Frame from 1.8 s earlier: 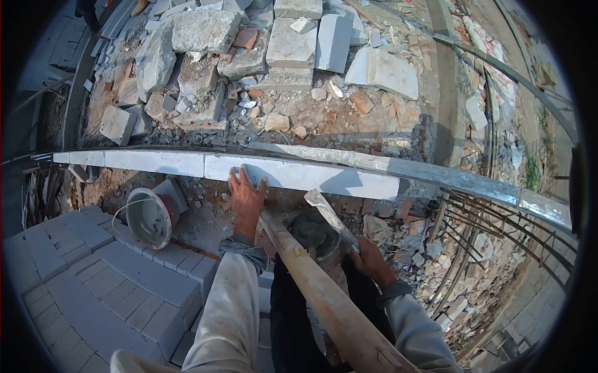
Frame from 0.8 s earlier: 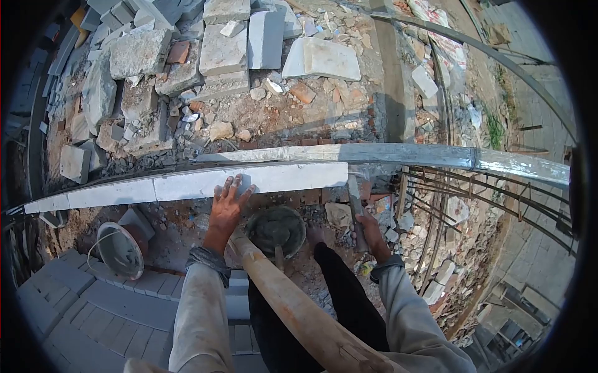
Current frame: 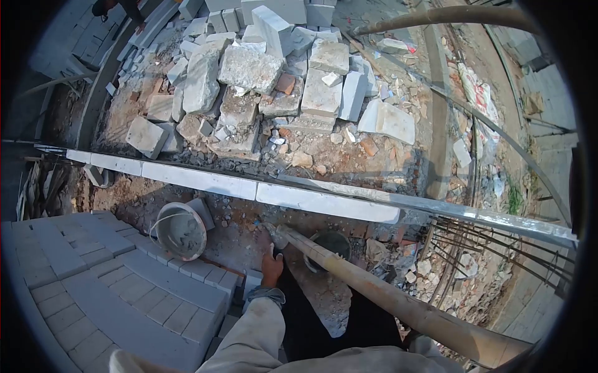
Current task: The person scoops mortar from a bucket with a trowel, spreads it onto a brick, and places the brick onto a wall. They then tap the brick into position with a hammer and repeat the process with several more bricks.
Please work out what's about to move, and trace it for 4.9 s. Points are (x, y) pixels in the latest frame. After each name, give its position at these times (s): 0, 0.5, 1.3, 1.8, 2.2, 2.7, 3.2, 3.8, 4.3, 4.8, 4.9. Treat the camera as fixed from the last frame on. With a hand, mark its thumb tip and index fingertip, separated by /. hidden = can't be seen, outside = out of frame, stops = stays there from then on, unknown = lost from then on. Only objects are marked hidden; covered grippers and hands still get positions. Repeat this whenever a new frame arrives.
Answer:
hatchet-style hammer with wooden handle: hidden hidden (379, 182) (402, 114) (442, 114) (365, 145) (310, 193) (326, 197) (320, 193) (311, 193) (308, 192)
left hand: (281, 254)/(272, 243) (197, 309)/(197, 306) (178, 263)/(180, 257) (246, 89)/(248, 92) (256, 44)/(256, 47) (402, 39)/(401, 41) (389, 196)/(385, 192) (369, 211)/(365, 212) stops
right hand: (396, 303)/(397, 298) (368, 350)/(374, 345) (375, 180)/(370, 181) (404, 130)/(406, 129) (427, 120)/(430, 130) (340, 128)/(331, 143) (301, 171)/(293, 178) (318, 177)/(310, 180) (315, 171)/(306, 171) (309, 169)/(299, 167) (307, 168)/(298, 167)

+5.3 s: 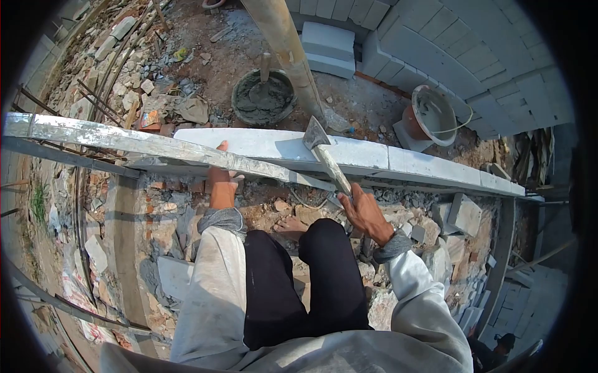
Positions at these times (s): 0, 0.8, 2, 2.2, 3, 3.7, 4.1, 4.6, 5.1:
hatchet-style hammer with wooden handle: (328, 160) (291, 155) (261, 144) (258, 134) (264, 143) (280, 148) (271, 146) (278, 149) (338, 168)
left hand: (223, 144)/(228, 145) (222, 147)/(225, 152) (199, 145)/(206, 154) (201, 144)/(208, 155) (201, 142)/(208, 152) (201, 145)/(206, 153) (203, 145)/(211, 154) (203, 146)/(209, 155) (199, 157)/(206, 163)
right hand: (340, 195)/(351, 194) (310, 187)/(322, 182) (293, 170)/(297, 157) (285, 167)/(289, 150) (299, 171)/(300, 156) (312, 179)/(315, 162) (306, 177)/(309, 161) (310, 180)/(314, 165) (347, 203)/(352, 189)

